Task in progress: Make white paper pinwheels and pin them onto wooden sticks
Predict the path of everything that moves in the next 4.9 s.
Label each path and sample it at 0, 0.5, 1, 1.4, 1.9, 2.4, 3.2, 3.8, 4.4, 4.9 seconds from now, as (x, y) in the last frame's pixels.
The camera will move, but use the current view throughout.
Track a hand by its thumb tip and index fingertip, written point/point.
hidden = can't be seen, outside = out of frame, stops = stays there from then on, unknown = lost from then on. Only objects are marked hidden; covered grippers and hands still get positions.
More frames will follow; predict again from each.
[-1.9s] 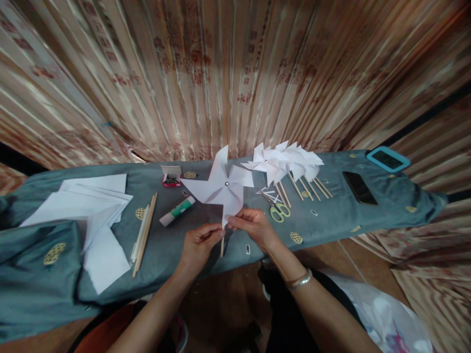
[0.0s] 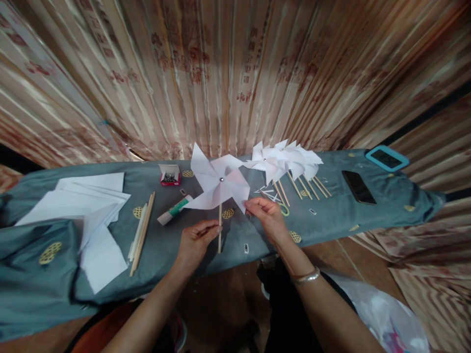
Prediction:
white paper pinwheel on a wooden stick: (222, 181) (222, 181) (224, 182) (223, 182) (240, 191) (235, 187) (227, 182) (227, 182) (231, 184) (241, 190)
left hand: (225, 227)/(221, 223) (225, 228)/(222, 224) (226, 228)/(223, 225) (226, 228)/(222, 224) (234, 240)/(231, 236) (230, 235)/(229, 231) (227, 229)/(224, 225) (228, 229)/(225, 225) (229, 232)/(228, 226) (237, 239)/(234, 233)
right hand: (244, 202)/(246, 210) (233, 210)/(237, 216) (228, 215)/(231, 220) (232, 211)/(235, 222) (267, 188)/(266, 185) (262, 193)/(263, 193) (248, 203)/(249, 205) (243, 209)/(243, 213) (233, 215)/(235, 220) (279, 184)/(275, 184)

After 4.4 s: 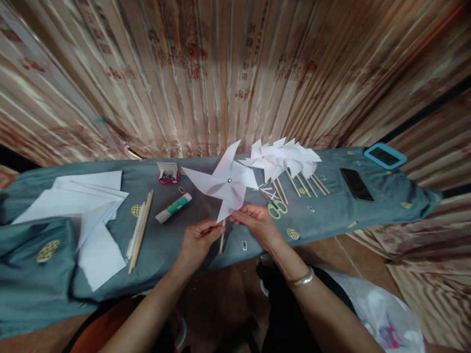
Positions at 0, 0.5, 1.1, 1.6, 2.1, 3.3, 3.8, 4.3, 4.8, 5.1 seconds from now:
white paper pinwheel on a wooden stick: (229, 181) (239, 188) (238, 182) (237, 177) (234, 174) (230, 171) (216, 163) (258, 147) (257, 157) (257, 158)
left hand: (227, 229)/(226, 223) (235, 237)/(232, 231) (235, 230)/(232, 226) (235, 224)/(232, 220) (235, 220)/(231, 216) (234, 219)/(230, 214) (227, 212)/(224, 205) (224, 215)/(222, 208) (215, 223)/(213, 215) (211, 228)/(210, 218)
right hand: (231, 212)/(233, 218) (277, 182)/(273, 182) (269, 189)/(267, 190) (262, 195)/(261, 196) (252, 199)/(251, 205) (229, 215)/(233, 223) (223, 223)/(224, 227) (260, 190)/(263, 198) (264, 190)/(268, 194) (267, 190)/(273, 191)

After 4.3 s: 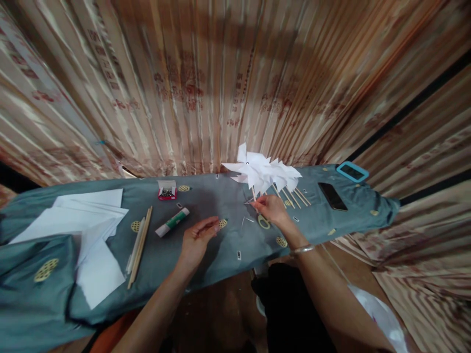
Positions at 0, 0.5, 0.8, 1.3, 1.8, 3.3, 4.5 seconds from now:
white paper pinwheel on a wooden stick: (249, 167) (248, 174) stops
left hand: (222, 225)/(219, 220) (214, 232)/(212, 226) (211, 236)/(209, 230) (207, 238)/(205, 231) (202, 242)/(200, 235) unknown
right hand: (252, 203)/(255, 210) (256, 203)/(259, 206) (258, 203)/(264, 204) (265, 216)/(268, 216) (265, 227)/(266, 222) (99, 238)/(105, 239) (94, 241)/(105, 241)

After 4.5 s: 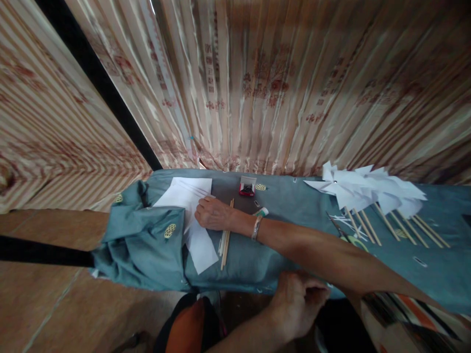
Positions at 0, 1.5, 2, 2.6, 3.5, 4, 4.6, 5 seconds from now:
square sheet of white paper: (196, 215) (307, 250) (305, 250) (297, 246) (293, 249) stops
left hand: (325, 295)/(340, 302) (286, 258)/(288, 238) (291, 267)/(293, 257) (283, 250)/(281, 247) (282, 253)/(275, 243) (279, 252)/(273, 242) stops
right hand: (198, 215)/(201, 217) (350, 276)/(337, 269) (343, 269)/(335, 267) (319, 244)/(313, 241) (314, 243)/(308, 236) (312, 242)/(306, 236) stops

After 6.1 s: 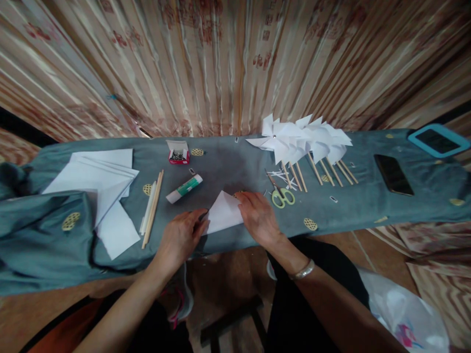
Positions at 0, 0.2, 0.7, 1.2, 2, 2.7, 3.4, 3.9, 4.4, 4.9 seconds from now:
square sheet of white paper: (224, 213) (223, 213) (223, 213) (222, 212) (229, 212) (228, 212) (231, 212) (228, 212) (224, 222) (222, 224)
left hand: (206, 220)/(205, 212) (207, 220)/(206, 212) (214, 222)/(213, 209) (234, 250)/(236, 221) (204, 261)/(213, 233) (203, 261)/(213, 233) (203, 261)/(213, 233) (204, 263)/(213, 234) (205, 258)/(205, 258) (202, 246)/(204, 249)
right hand: (241, 204)/(235, 197) (238, 207)/(231, 206) (230, 216)/(230, 205) (233, 215)/(231, 205) (268, 208)/(265, 193) (242, 235)/(228, 220) (275, 231)/(264, 216) (237, 234)/(233, 220) (232, 241)/(230, 236) (233, 245)/(232, 244)

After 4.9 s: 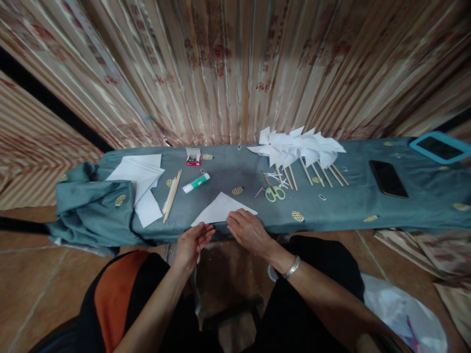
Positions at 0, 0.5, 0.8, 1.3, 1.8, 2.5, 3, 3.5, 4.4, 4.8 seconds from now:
square sheet of white paper: (223, 209) (223, 190) (237, 180) (239, 198) (240, 193) (241, 193) (241, 195) (242, 196) (244, 199) (244, 201)
scissors with light green handles: (273, 191) (273, 191) (273, 191) (272, 188) (268, 189) (265, 202) stops
left hand: (206, 224)/(208, 226) (224, 187)/(219, 187) (231, 175)/(226, 176) (241, 182)/(238, 183) (245, 181)/(241, 181) (247, 181)/(244, 181) (247, 182)/(245, 184) (248, 184)/(245, 185) (251, 187)/(249, 188) (252, 189)/(250, 190)
right hand: (230, 226)/(229, 225) (238, 204)/(235, 206) (245, 198)/(246, 190) (273, 193)/(276, 189) (268, 190)/(267, 188) (265, 208)/(259, 201) (262, 209)/(256, 201) (261, 209)/(256, 202) stops

